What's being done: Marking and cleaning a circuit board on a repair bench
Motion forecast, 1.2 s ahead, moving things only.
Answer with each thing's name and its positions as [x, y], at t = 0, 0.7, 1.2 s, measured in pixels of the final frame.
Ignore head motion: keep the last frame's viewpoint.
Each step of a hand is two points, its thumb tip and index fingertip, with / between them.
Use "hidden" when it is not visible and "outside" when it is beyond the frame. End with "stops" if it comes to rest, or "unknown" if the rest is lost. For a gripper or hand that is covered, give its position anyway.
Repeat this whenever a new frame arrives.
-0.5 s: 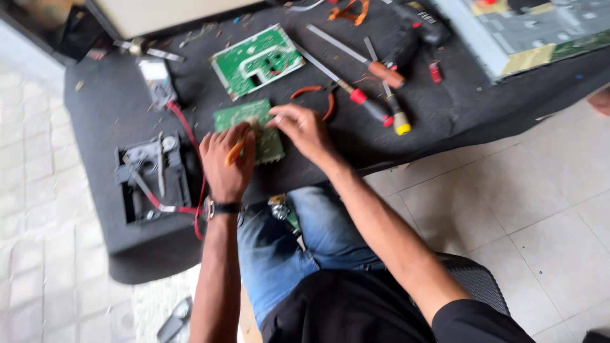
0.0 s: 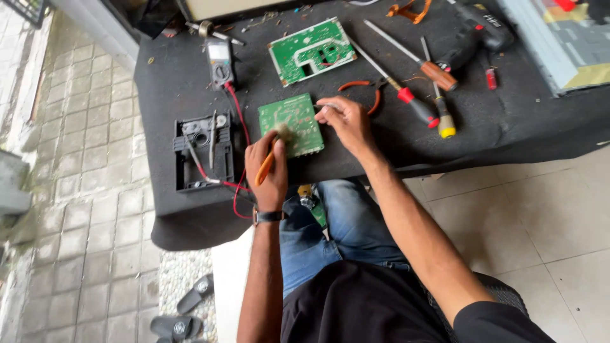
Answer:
orange-handled cleaning brush: [269, 160] [281, 166] [284, 169]
left hand: [280, 143]/[275, 133] [292, 153]/[285, 137] [293, 156]/[287, 139]
right hand: [324, 109]/[317, 102] [334, 127]/[327, 121] [334, 129]/[326, 121]

